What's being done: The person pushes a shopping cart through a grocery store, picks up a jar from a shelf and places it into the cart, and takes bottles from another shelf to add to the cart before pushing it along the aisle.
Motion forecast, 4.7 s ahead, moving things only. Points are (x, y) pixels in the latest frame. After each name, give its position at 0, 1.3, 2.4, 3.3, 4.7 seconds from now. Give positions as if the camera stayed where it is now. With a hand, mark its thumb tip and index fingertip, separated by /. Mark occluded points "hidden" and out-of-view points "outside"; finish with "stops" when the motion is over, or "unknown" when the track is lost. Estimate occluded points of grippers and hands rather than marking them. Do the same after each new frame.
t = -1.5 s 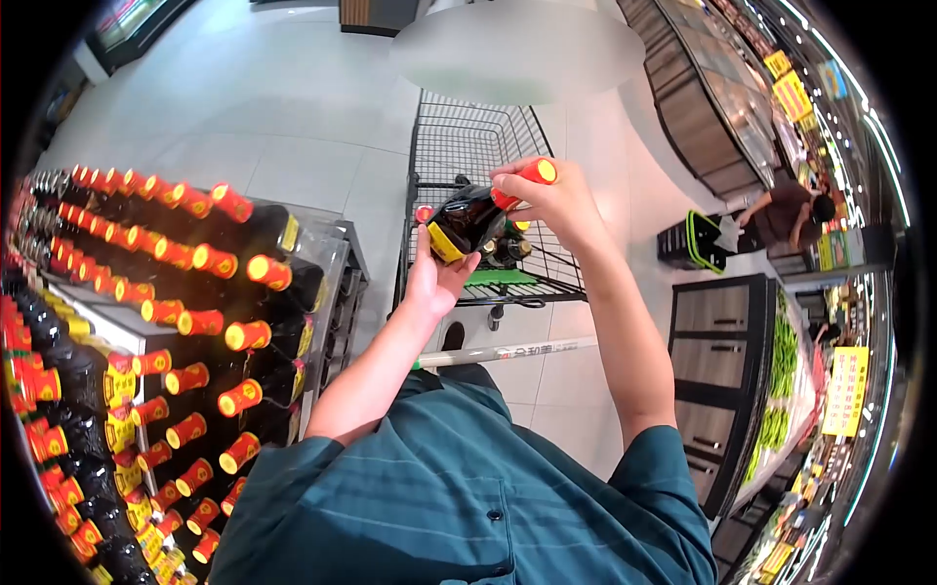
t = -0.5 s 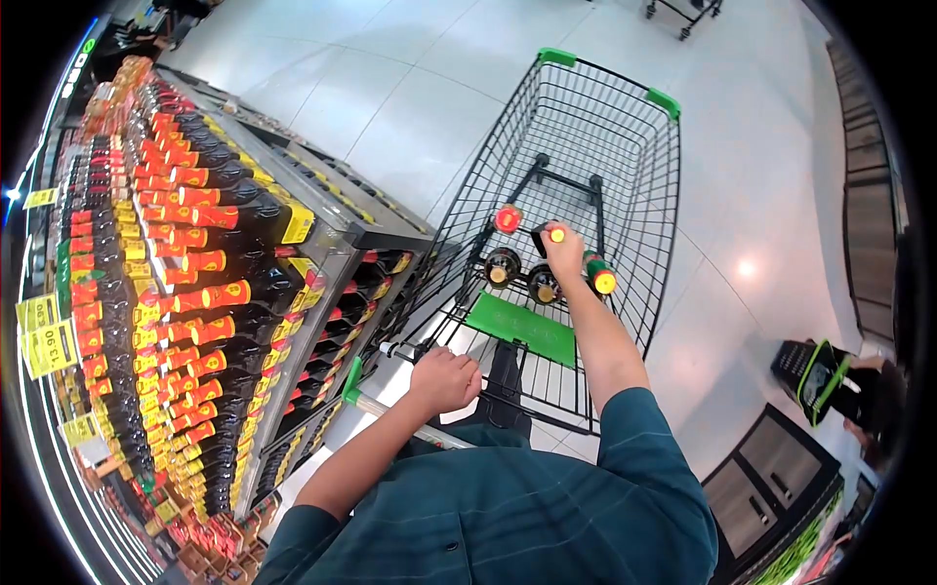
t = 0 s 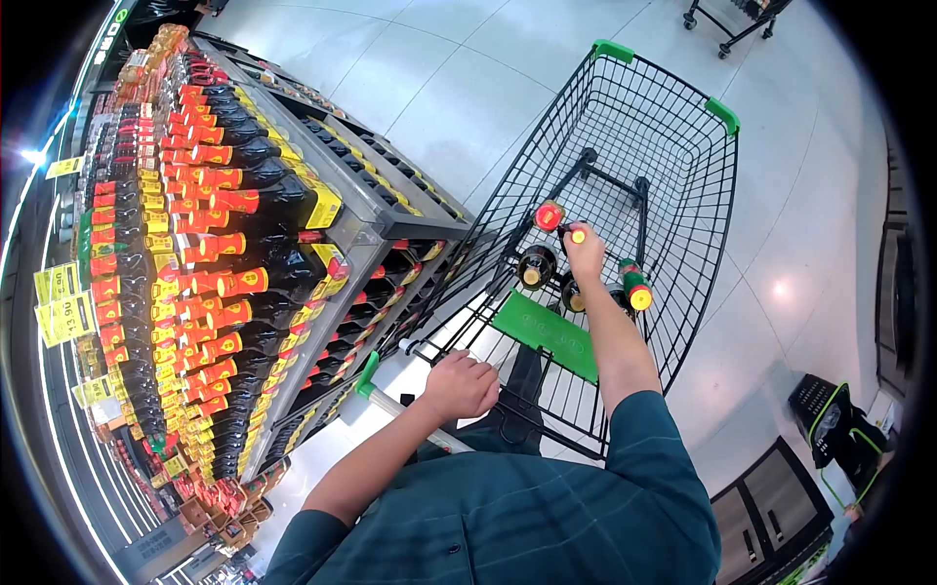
dark sauce bottle with red cap and yellow label: hidden (244, 316) (244, 336) (420, 431) (616, 266)
left hand: (491, 383)/(491, 377) (301, 307)/(313, 298) (316, 326)/(322, 306) (461, 363)/(467, 372) (476, 373)/(477, 360)
right hand: (568, 234)/(572, 229) (233, 308)/(232, 272) (177, 340)/(194, 331) (376, 445)/(416, 441) (604, 264)/(611, 256)

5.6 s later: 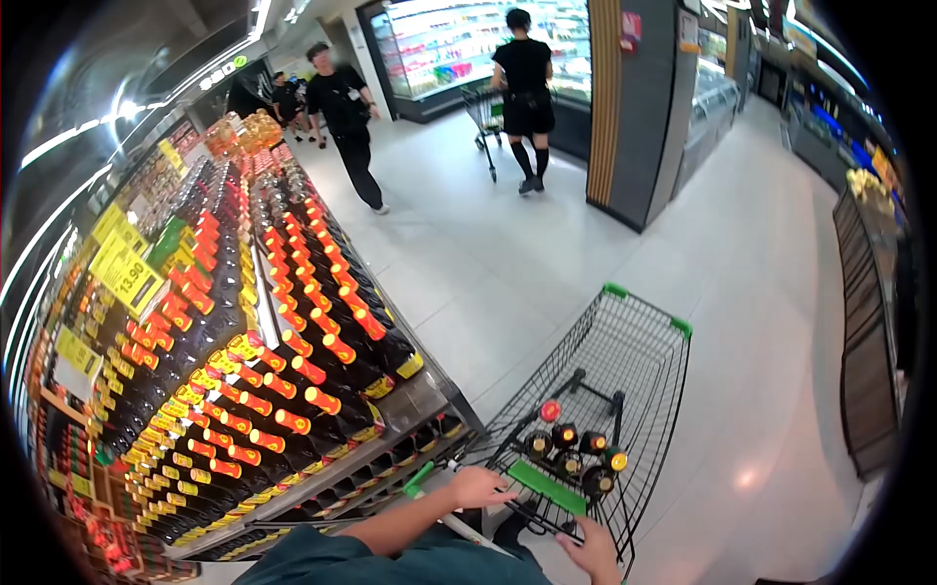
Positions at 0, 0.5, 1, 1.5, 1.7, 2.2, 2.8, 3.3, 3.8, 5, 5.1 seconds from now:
wire shopping cart with green trim: (593, 417) (580, 418) (569, 419) (568, 381) (566, 361) (560, 328) (536, 288) (523, 264) (514, 245) (472, 209) (465, 206)
left hand: (513, 496)/(498, 492) (500, 509)/(487, 491) (503, 509)/(492, 492) (530, 485)/(518, 474) (541, 471)/(527, 462) (556, 424)/(537, 419) (561, 363)/(541, 369) (558, 322)/(538, 331) (551, 285)/(533, 297) (502, 226)/(485, 246) (495, 220)/(480, 241)
right hand: (560, 538)/(576, 520) (564, 542)/(578, 534) (573, 527)/(590, 525) (601, 486)/(620, 483) (610, 465)/(630, 462) (623, 410)/(630, 405) (613, 344)/(622, 339) (600, 302)/(611, 298) (592, 267)/(596, 262) (531, 213)/(538, 210) (525, 209)/(530, 206)

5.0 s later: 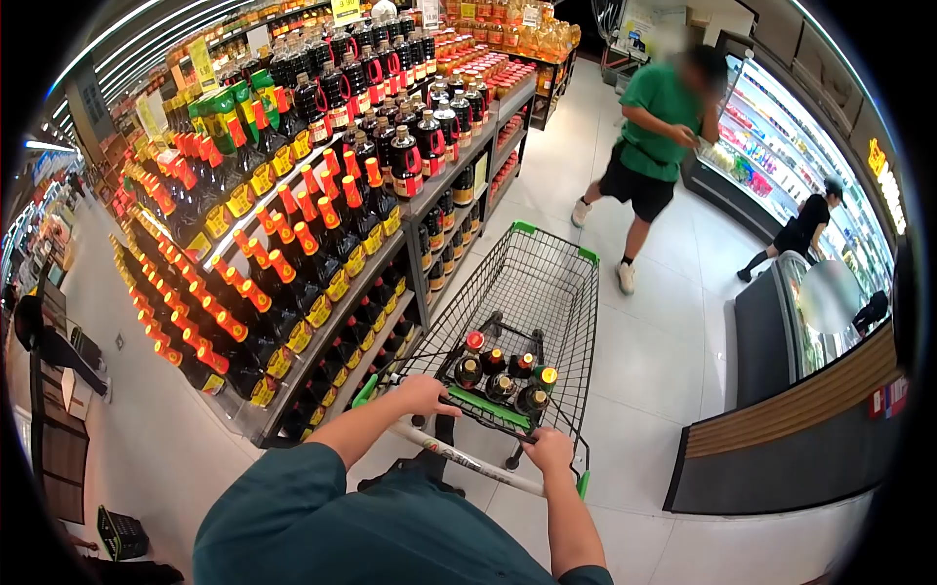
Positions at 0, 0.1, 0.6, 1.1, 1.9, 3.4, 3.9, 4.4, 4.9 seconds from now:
wire shopping cart with green trim: (515, 344) (514, 331) (503, 281) (495, 260) (518, 229) (571, 183) (569, 169) (565, 162) (577, 150)
left hand: (460, 419)/(440, 401) (462, 407)/(442, 392) (467, 356)/(441, 350) (466, 323)/(439, 318) (494, 282)/(469, 280) (554, 214)/(539, 214) (559, 195)/(543, 196) (566, 183)/(548, 185) (577, 172)/(561, 175)
right hand: (520, 437)/(535, 441) (523, 427)/(537, 428) (518, 377)/(536, 372) (528, 337)/(531, 343) (552, 300)/(554, 308) (597, 224)/(601, 234) (598, 207)/(601, 216) (603, 197)/(606, 203) (611, 182)/(613, 188)

